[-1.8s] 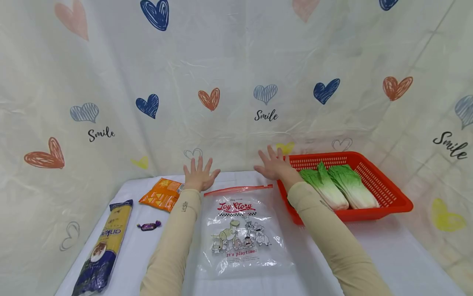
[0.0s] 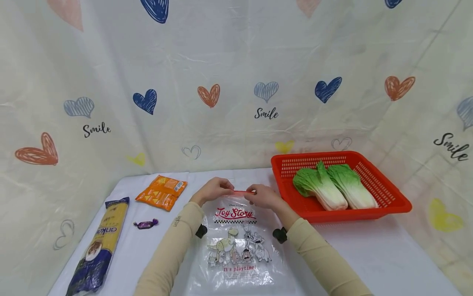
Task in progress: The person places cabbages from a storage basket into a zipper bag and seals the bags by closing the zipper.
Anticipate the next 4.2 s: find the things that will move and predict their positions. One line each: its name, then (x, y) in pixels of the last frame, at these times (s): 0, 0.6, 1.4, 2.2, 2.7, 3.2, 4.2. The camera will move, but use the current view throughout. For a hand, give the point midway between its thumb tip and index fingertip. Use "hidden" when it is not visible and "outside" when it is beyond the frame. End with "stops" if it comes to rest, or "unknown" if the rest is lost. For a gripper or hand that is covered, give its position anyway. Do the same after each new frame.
clear Toy Story zipper bag: (236, 242) (246, 247) (239, 224) (238, 197) (241, 188) (240, 184) (235, 187)
left hand: (239, 192) (227, 196) (229, 179) (240, 181) (238, 173) (246, 167) (245, 173)
right hand: (252, 195) (252, 201) (248, 184) (260, 196) (261, 177) (267, 175) (313, 158)

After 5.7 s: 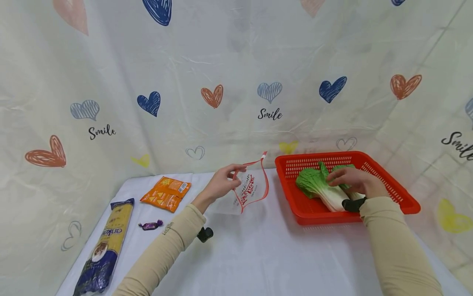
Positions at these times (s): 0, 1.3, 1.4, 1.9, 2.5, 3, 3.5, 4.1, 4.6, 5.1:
clear Toy Story zipper bag: (239, 188) (239, 191) (240, 191) (242, 188) (240, 190) (239, 183) (238, 186) (240, 188) (243, 185) (245, 179)
napa cabbage with a protruding leaf: (323, 188) (327, 183) (324, 178) (298, 160) (271, 172) (269, 186) (270, 193) (263, 196) (263, 187) (258, 178)
left hand: (250, 175) (250, 178) (250, 176) (251, 173) (252, 173) (247, 169) (248, 168) (253, 171) (261, 175) (266, 173)
right hand: (334, 184) (328, 178) (326, 174) (307, 159) (286, 170) (283, 182) (278, 194) (270, 193) (266, 181) (264, 180)

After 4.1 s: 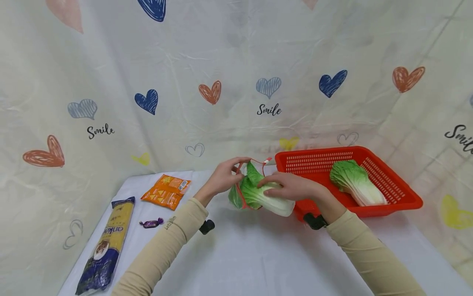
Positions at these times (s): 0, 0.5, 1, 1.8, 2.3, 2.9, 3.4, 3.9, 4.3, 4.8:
clear Toy Story zipper bag: (239, 186) (242, 182) (244, 176) (248, 184) (244, 187) (244, 190) (237, 183) (252, 180) (256, 181) (245, 171)
napa cabbage with a protruding leaf: (262, 193) (262, 184) (257, 175) (250, 186) (242, 193) (243, 196) (237, 185) (248, 189) (253, 192) (240, 177)
left hand: (252, 168) (260, 173) (265, 170) (266, 167) (254, 162) (255, 166) (239, 163) (227, 165) (234, 185) (212, 154)
right hand: (269, 191) (265, 178) (263, 177) (259, 181) (277, 163) (269, 167) (274, 162) (287, 143) (289, 143) (295, 137)

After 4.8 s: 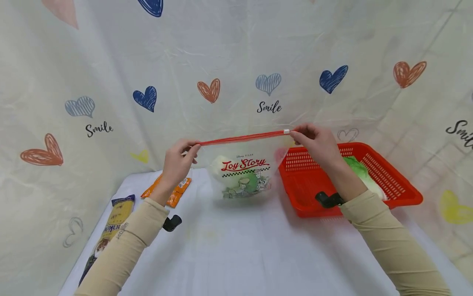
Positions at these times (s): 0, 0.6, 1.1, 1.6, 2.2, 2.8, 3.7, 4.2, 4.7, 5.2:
clear Toy Story zipper bag: (245, 169) (248, 169) (246, 177) (246, 183) (246, 190) (247, 186) (247, 182) (247, 178) (243, 178) (243, 183)
napa cabbage with a protruding leaf: (239, 174) (242, 181) (243, 191) (243, 195) (246, 195) (246, 194) (244, 192) (245, 188) (241, 192) (230, 187)
left hand: (212, 151) (211, 146) (211, 160) (227, 164) (253, 169) (251, 164) (244, 155) (239, 153) (229, 144) (240, 162)
right hand: (295, 134) (301, 134) (299, 143) (291, 144) (286, 149) (273, 160) (270, 174) (273, 164) (269, 160) (272, 180)

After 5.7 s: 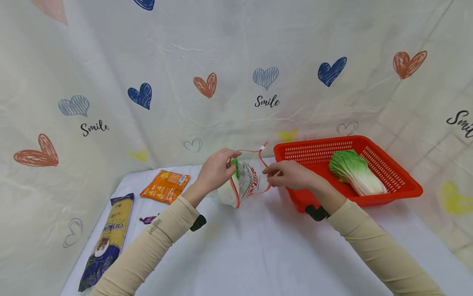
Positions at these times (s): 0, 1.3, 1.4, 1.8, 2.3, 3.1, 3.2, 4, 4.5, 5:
napa cabbage with compact leaves: (357, 173) (357, 173) (357, 173) (355, 173) (340, 174) (333, 167) (329, 162) (288, 153) (266, 175) (268, 186)
left hand: (243, 160) (245, 168) (245, 168) (248, 169) (246, 169) (248, 169) (247, 168) (238, 160) (239, 159) (242, 160)
right hand: (273, 178) (356, 150) unknown

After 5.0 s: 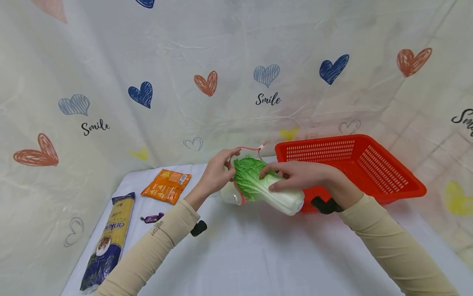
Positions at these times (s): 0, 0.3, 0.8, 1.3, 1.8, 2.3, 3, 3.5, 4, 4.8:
clear Toy Story zipper bag: (239, 179) (241, 179) (242, 179) (245, 180) (245, 179) (245, 180) (246, 184) (243, 179) (251, 175) (247, 169)
napa cabbage with a protruding leaf: (231, 191) (234, 191) (234, 194) (236, 196) (237, 198) (232, 194) (231, 198) (235, 202) (250, 197) (246, 186)
napa cabbage with compact leaves: (268, 186) (266, 176) (254, 176) (252, 180) (251, 173) (247, 174) (249, 180) (245, 175) (248, 172) (247, 166)
left hand: (243, 159) (244, 161) (249, 163) (252, 164) (256, 166) (246, 160) (249, 165) (239, 157) (237, 180) (210, 152)
right hand: (273, 185) (268, 174) (256, 172) (254, 172) (254, 172) (259, 162) (268, 151) (272, 145) (276, 128) (289, 137)

